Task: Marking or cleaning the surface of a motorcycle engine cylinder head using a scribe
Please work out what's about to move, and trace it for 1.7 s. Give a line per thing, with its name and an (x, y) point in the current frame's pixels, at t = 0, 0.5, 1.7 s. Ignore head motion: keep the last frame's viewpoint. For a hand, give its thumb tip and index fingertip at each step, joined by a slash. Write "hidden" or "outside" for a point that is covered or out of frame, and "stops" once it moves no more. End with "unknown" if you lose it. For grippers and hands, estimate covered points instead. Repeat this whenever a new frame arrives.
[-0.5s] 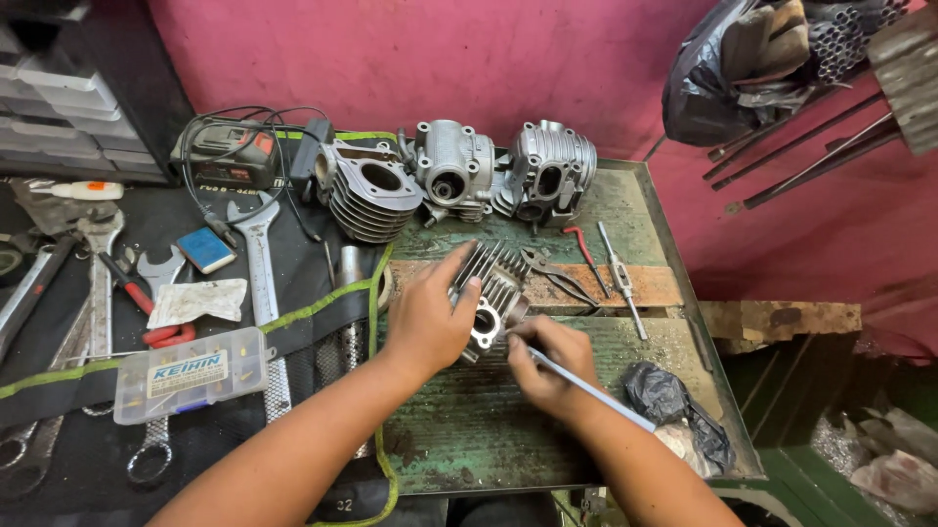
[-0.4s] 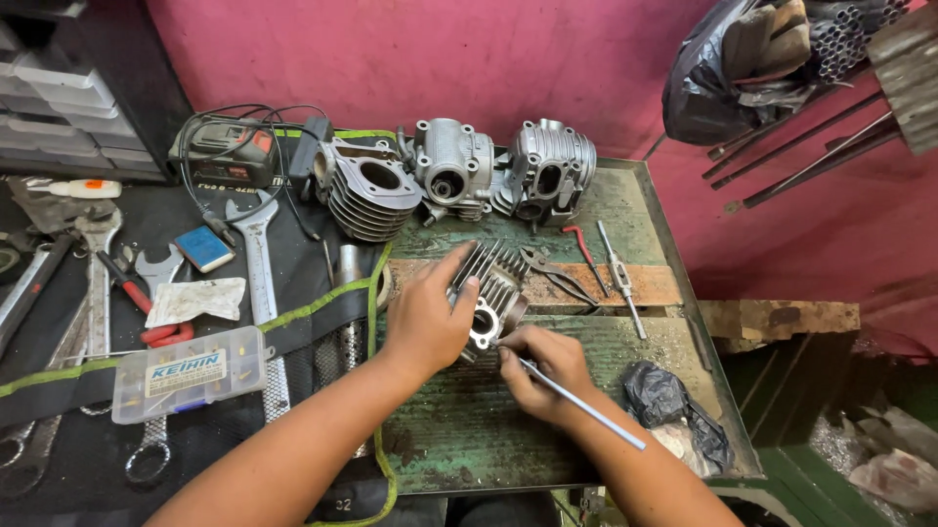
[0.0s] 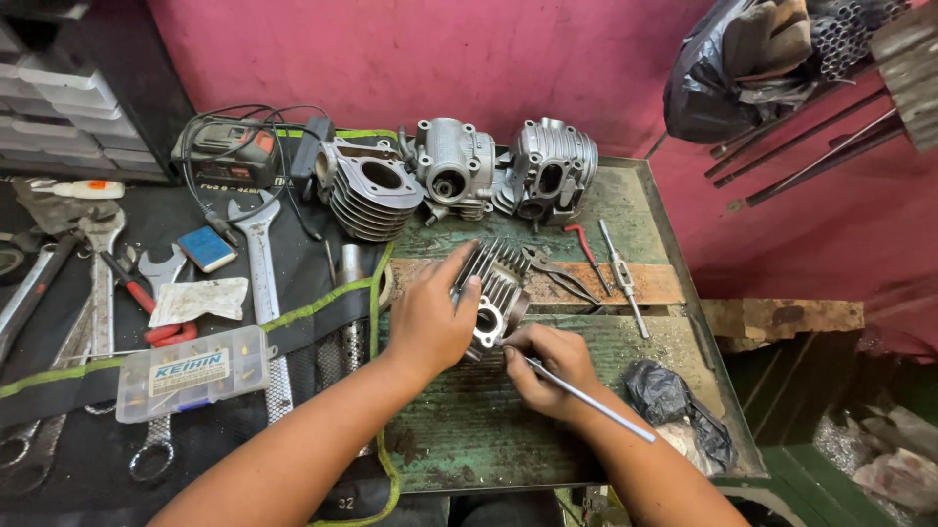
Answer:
long thin metal scribe: (580, 394) (588, 377) (589, 371)
left hand: (476, 282)/(478, 243) (478, 283)/(478, 242) (489, 337)/(500, 256)
right hand: (506, 349)/(505, 351) (512, 332)/(513, 336) (544, 321)/(543, 303)

